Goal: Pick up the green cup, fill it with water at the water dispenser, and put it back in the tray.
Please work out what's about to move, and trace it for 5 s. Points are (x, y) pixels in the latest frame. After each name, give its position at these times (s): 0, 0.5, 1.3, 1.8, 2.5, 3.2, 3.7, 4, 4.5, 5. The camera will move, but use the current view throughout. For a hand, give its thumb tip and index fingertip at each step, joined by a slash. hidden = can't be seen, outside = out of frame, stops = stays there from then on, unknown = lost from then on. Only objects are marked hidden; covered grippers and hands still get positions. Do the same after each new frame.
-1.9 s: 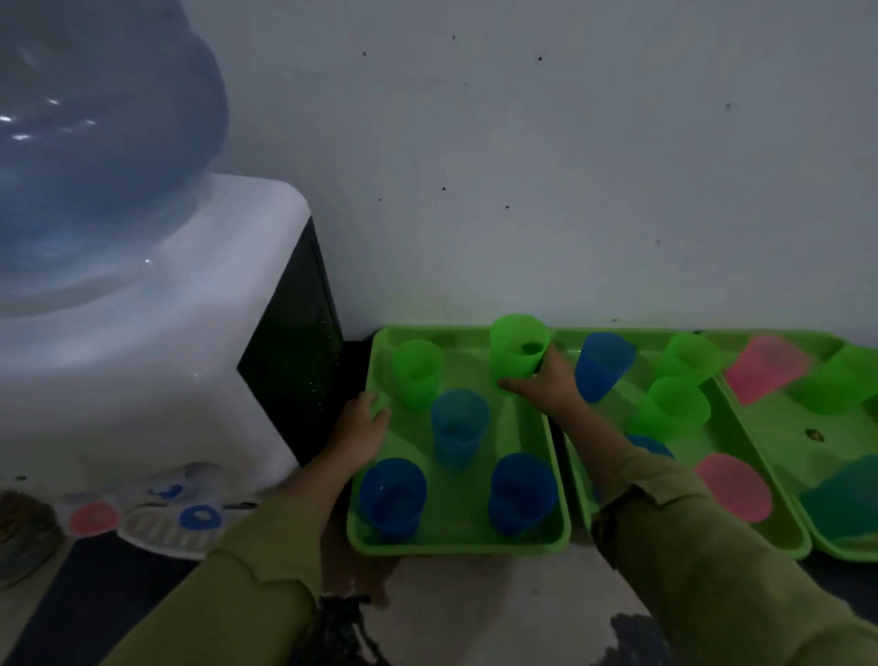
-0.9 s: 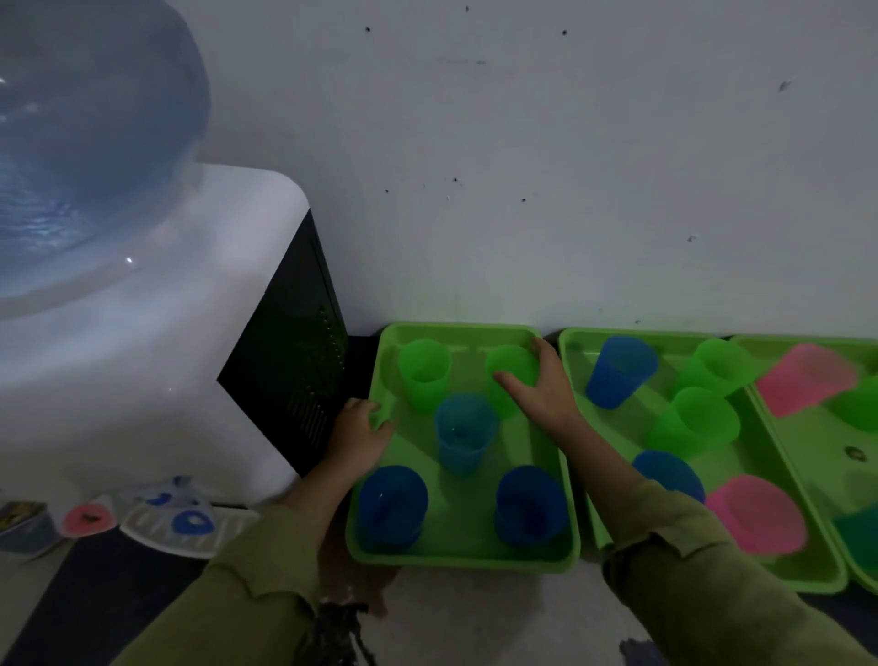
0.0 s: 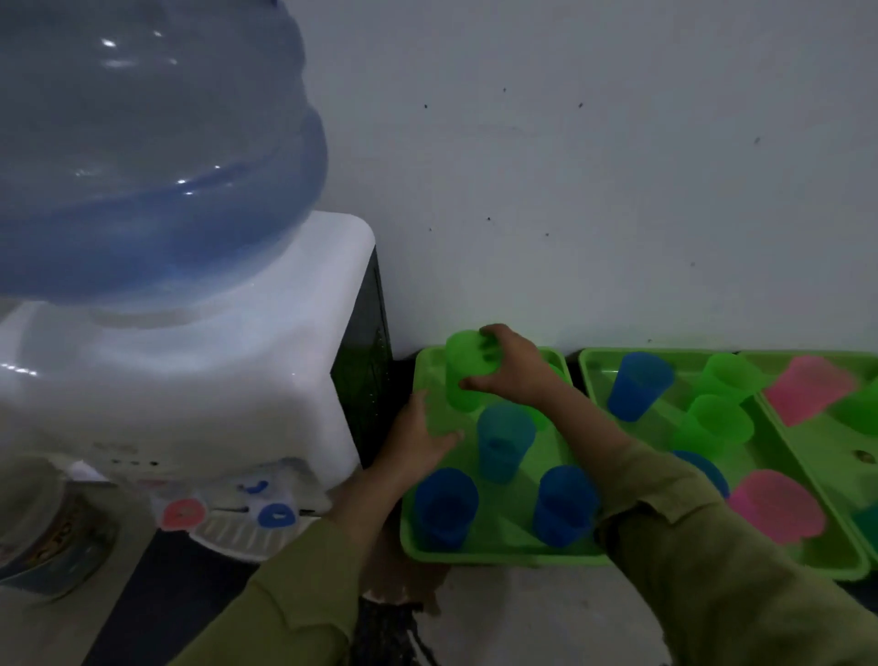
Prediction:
green plastic cup: (472, 368) (391, 495) (179, 582) (194, 538) (197, 532) (205, 523) stops
red and white tap lever: (182, 514) (182, 514) (182, 514) (182, 514) (182, 514) (138, 528) (162, 498) stops
left hand: (460, 432)/(434, 392) (411, 543)/(384, 473) (188, 605)/(173, 551) (206, 573)/(188, 514) (148, 522)/(157, 499) (93, 522)/(100, 544) (120, 481)/(91, 468) (131, 453)/(104, 407) (126, 460)/(114, 430) (132, 459)/(115, 431)
right hand: (460, 385)/(483, 330) (366, 514)/(416, 427) (241, 548)/(292, 494) (255, 570)/(293, 528) (183, 543)/(226, 498) (183, 553)/(230, 496) (182, 558)/(228, 501) (185, 556)/(232, 496) stops

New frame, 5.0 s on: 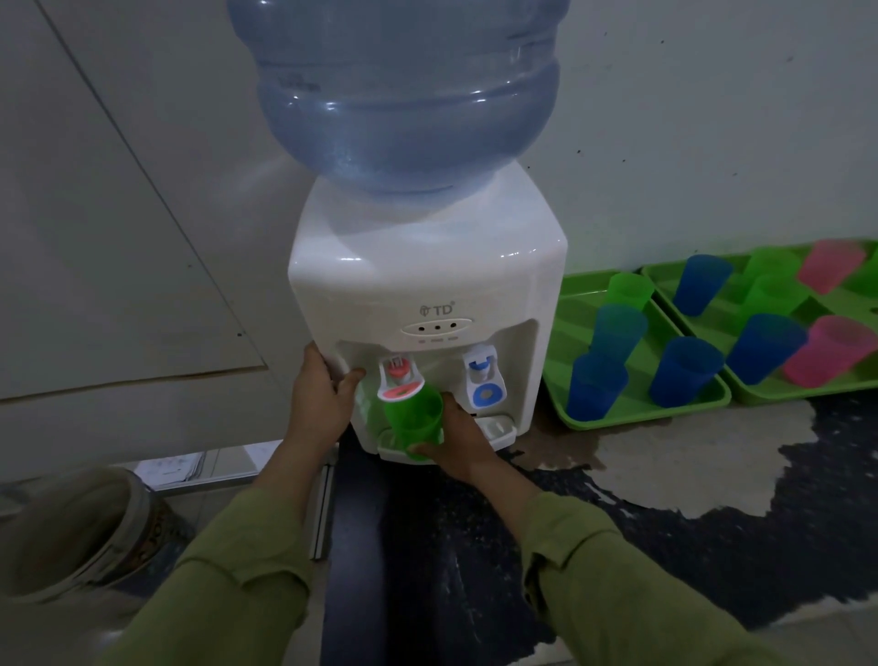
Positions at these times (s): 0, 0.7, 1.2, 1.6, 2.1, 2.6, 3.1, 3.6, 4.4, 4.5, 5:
green plastic cup: (414, 419) (414, 419) (413, 419) (412, 419) (415, 419) (414, 420) (419, 427) (419, 424) (450, 451) (469, 455) (592, 406)
red and white tap lever: (401, 390) (401, 390) (401, 390) (401, 390) (401, 390) (401, 389) (409, 412) (409, 405) stops
left hand: (359, 368)/(335, 350) (359, 367)/(334, 348) (359, 368)/(334, 350) (358, 367)/(333, 350) (361, 370)/(340, 348) (370, 379)/(375, 396) (392, 407)/(385, 430) (392, 401)/(389, 413) (412, 470)/(410, 461) (425, 475)/(423, 464) (545, 451)/(539, 446)
right hand: (407, 445)/(425, 400) (409, 443)/(429, 398) (408, 444)/(430, 397) (408, 445)/(431, 397) (408, 446)/(429, 397) (404, 446)/(426, 397) (406, 450)/(425, 400) (408, 445)/(428, 402) (440, 482)/(458, 437) (457, 485)/(475, 442) (575, 433)/(601, 387)

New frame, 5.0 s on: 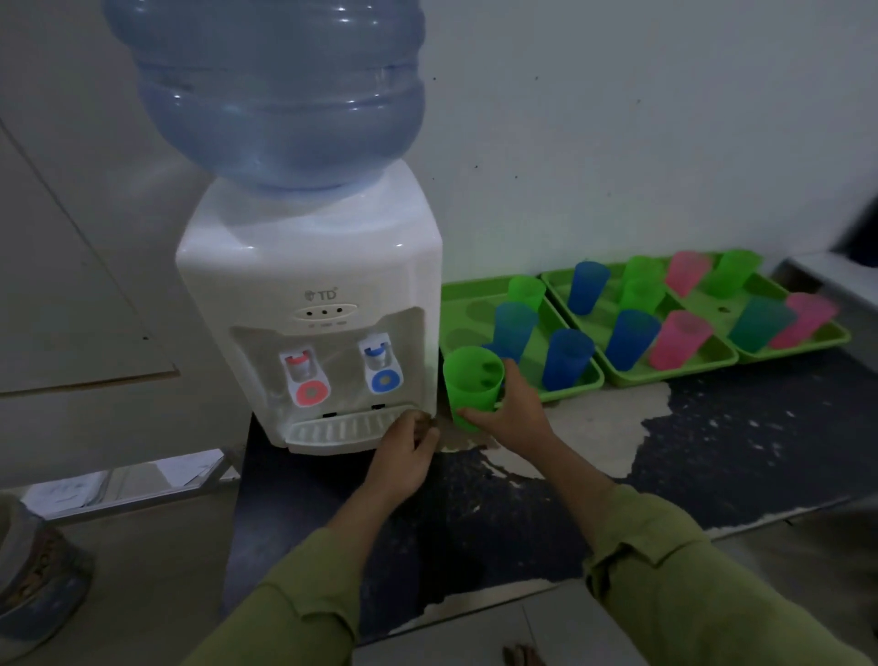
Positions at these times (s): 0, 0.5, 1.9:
green plastic cup: (473, 384) (511, 295) (468, 300)
left hand: (435, 428)/(432, 425) (478, 348)/(466, 352) (462, 321)/(443, 327)
right hand: (458, 408)/(481, 368) (497, 315)/(517, 285) (466, 311)/(473, 282)

